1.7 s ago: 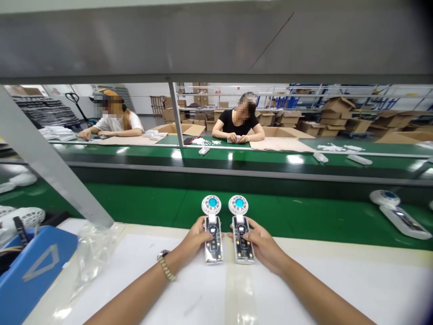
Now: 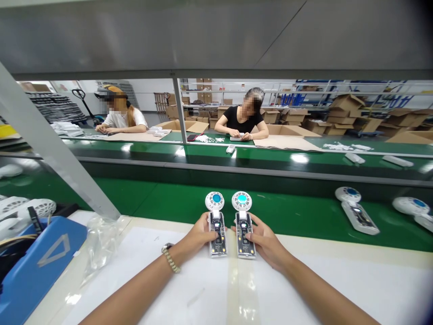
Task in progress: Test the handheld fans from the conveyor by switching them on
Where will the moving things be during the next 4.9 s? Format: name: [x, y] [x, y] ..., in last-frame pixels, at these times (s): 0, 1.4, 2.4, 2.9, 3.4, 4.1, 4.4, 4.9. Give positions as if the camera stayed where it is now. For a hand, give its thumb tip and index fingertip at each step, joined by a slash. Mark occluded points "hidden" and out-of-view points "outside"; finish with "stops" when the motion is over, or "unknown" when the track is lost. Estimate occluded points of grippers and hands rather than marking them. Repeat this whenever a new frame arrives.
white handheld fan with blue center: [216, 225] [213, 233] [165, 204] stops
white handheld fan with blue center: [244, 225] [251, 233] [132, 194] stops
white handheld fan with blue center: [357, 211] [357, 211] [357, 211] [288, 208] [244, 229] stops
white handheld fan with blue center: [418, 214] [418, 214] [380, 217] [350, 226] [285, 236] [273, 234] [277, 234] [277, 233]
left hand: [220, 234]/[218, 217] [216, 218]/[220, 219] [269, 195]/[260, 187] [284, 207]/[277, 205] [241, 232]/[237, 216] [243, 236]/[240, 218] stops
right hand: [246, 235]/[243, 213] [252, 221]/[244, 219] [357, 210]/[374, 216] [305, 216]/[302, 209] [259, 231]/[254, 215] stops

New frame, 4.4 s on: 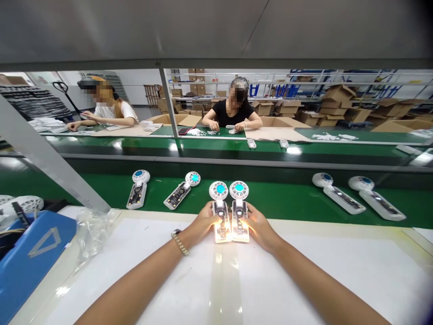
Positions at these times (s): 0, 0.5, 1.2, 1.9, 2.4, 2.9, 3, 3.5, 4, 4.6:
white handheld fan with blue center: [221, 212] [223, 212] [222, 212] [220, 213] [216, 215] [215, 214] [215, 214] [214, 215] [193, 213] [27, 190]
white handheld fan with blue center: [239, 211] [241, 211] [239, 211] [238, 211] [234, 213] [232, 214] [233, 214] [234, 213] [314, 209] [362, 200]
white handheld fan with blue center: [338, 193] [338, 193] [338, 193] [338, 193] [338, 193] [338, 193] [338, 193] [338, 193] [338, 193] [228, 186]
white handheld fan with blue center: [375, 199] [375, 199] [375, 199] [375, 199] [375, 199] [375, 199] [375, 199] [375, 199] [375, 199] [257, 192]
left hand: [226, 219]/[223, 204] [226, 222]/[224, 205] [226, 223]/[224, 205] [225, 223]/[223, 206] [226, 226]/[223, 207] [225, 226]/[222, 207] [226, 226]/[223, 207] [225, 225]/[226, 205] [196, 187]/[202, 206] [217, 184]/[211, 188]
right hand: [239, 217]/[236, 203] [240, 219]/[238, 203] [240, 220]/[238, 202] [240, 221]/[237, 203] [239, 223]/[238, 203] [239, 223]/[239, 203] [240, 223]/[239, 203] [240, 224]/[239, 203] [289, 187]/[281, 202] [257, 188]/[261, 191]

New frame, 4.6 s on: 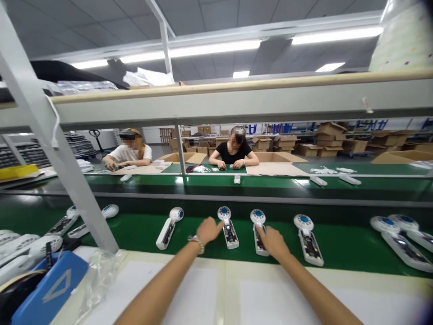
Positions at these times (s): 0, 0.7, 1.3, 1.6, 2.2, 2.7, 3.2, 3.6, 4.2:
white handheld fan with blue center: [228, 227] [218, 262] [216, 262] [216, 262] [215, 262] [213, 263] stops
white handheld fan with blue center: [259, 232] [232, 262] [228, 259] [229, 259] [230, 260] [230, 264] stops
left hand: [220, 223]/[215, 228] [225, 267]/[223, 249] [224, 270]/[224, 250] [223, 269]/[224, 250] [222, 268]/[223, 248] [222, 269]/[222, 248] [223, 269]/[223, 249] [224, 267]/[223, 250] [224, 271]/[224, 250]
right hand: [258, 227]/[263, 231] [237, 260]/[236, 244] [236, 261]/[235, 244] [237, 261]/[234, 244] [236, 263]/[235, 243] [236, 267]/[234, 244] [238, 269]/[235, 247] [239, 271]/[234, 249] [239, 270]/[235, 250]

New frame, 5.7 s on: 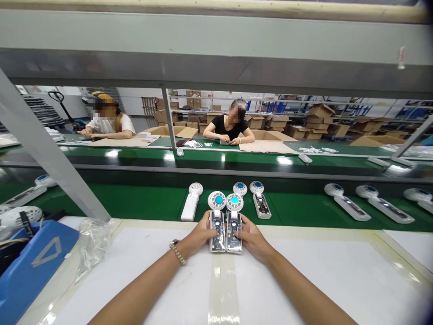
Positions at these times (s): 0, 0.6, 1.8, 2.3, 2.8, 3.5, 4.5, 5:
white handheld fan with blue center: [216, 222] [218, 221] [154, 176] stops
white handheld fan with blue center: [234, 223] [234, 222] [121, 186] stops
white handheld fan with blue center: [240, 191] [240, 191] [193, 198] [200, 221] [204, 226] [203, 225] [206, 224] [201, 223]
white handheld fan with blue center: [260, 200] [260, 200] [218, 196] [222, 216] [222, 218] [218, 217] [221, 218] [215, 217]
left hand: [221, 234]/[220, 214] [220, 235]/[221, 213] [200, 198]/[195, 196] [209, 216]/[206, 214] [210, 233]/[208, 218] [209, 232]/[208, 217] [210, 233]/[209, 217] [208, 237]/[209, 217]
right hand: [235, 233]/[233, 214] [234, 233]/[232, 214] [217, 192]/[222, 194] [222, 214]/[222, 213] [224, 227]/[223, 213] [223, 225]/[220, 212] [223, 227]/[222, 212] [223, 230]/[222, 212]

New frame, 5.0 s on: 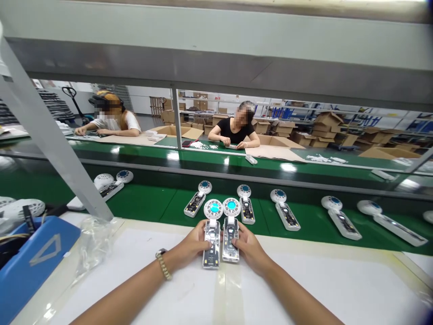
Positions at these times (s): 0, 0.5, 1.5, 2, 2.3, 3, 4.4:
white handheld fan with blue center: [212, 234] [210, 234] [197, 250] [175, 195] [82, 176] stops
white handheld fan with blue center: [231, 230] [229, 229] [233, 248] [274, 200] [277, 197] stops
white handheld fan with blue center: [246, 204] [246, 204] [246, 204] [246, 204] [193, 198] [217, 235] [212, 236]
white handheld fan with blue center: [285, 209] [285, 209] [285, 209] [285, 209] [233, 204] [247, 230] [235, 229]
left hand: [215, 246]/[215, 224] [216, 246]/[215, 225] [208, 223]/[215, 228] [184, 190]/[175, 181] [201, 198]/[197, 196] [219, 236]/[217, 224] [216, 244]/[220, 226]
right hand: [231, 240]/[229, 220] [231, 240]/[229, 220] [245, 221]/[233, 230] [258, 197]/[259, 196] [228, 206]/[234, 203] [238, 229]/[239, 215] [237, 233]/[238, 215]

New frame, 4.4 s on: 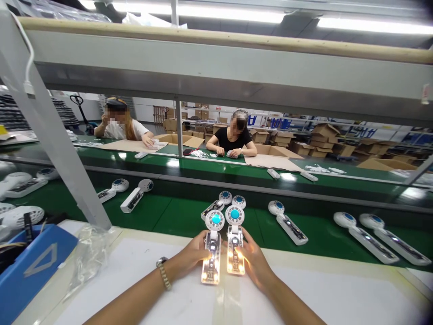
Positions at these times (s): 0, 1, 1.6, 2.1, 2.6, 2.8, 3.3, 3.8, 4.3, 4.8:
white handheld fan with blue center: [212, 247] [212, 245] [213, 245] [213, 245] [213, 245] [208, 245] [180, 204] stops
white handheld fan with blue center: [235, 241] [234, 240] [234, 240] [235, 240] [235, 240] [245, 253] [257, 216] [241, 214] stops
white handheld fan with blue center: [238, 204] [238, 204] [238, 204] [238, 204] [238, 204] [238, 204] [160, 208] [153, 205] [199, 259] [202, 251]
white handheld fan with blue center: [288, 222] [288, 222] [288, 222] [288, 222] [288, 222] [288, 222] [288, 222] [207, 215] [231, 259] [230, 251]
left hand: [216, 257]/[219, 237] [215, 255]/[217, 237] [217, 258]/[217, 237] [216, 259]/[217, 237] [217, 258]/[217, 236] [211, 239]/[212, 234] [181, 189]/[175, 191] [167, 203]/[159, 204] [204, 255]/[205, 241] [206, 260]/[205, 241]
right hand: [237, 245]/[238, 226] [235, 245]/[238, 227] [235, 251]/[237, 227] [236, 250]/[238, 226] [237, 248]/[237, 228] [250, 235]/[241, 237] [251, 197]/[252, 201] [200, 219]/[203, 219] [228, 248]/[228, 238] [228, 251]/[228, 237]

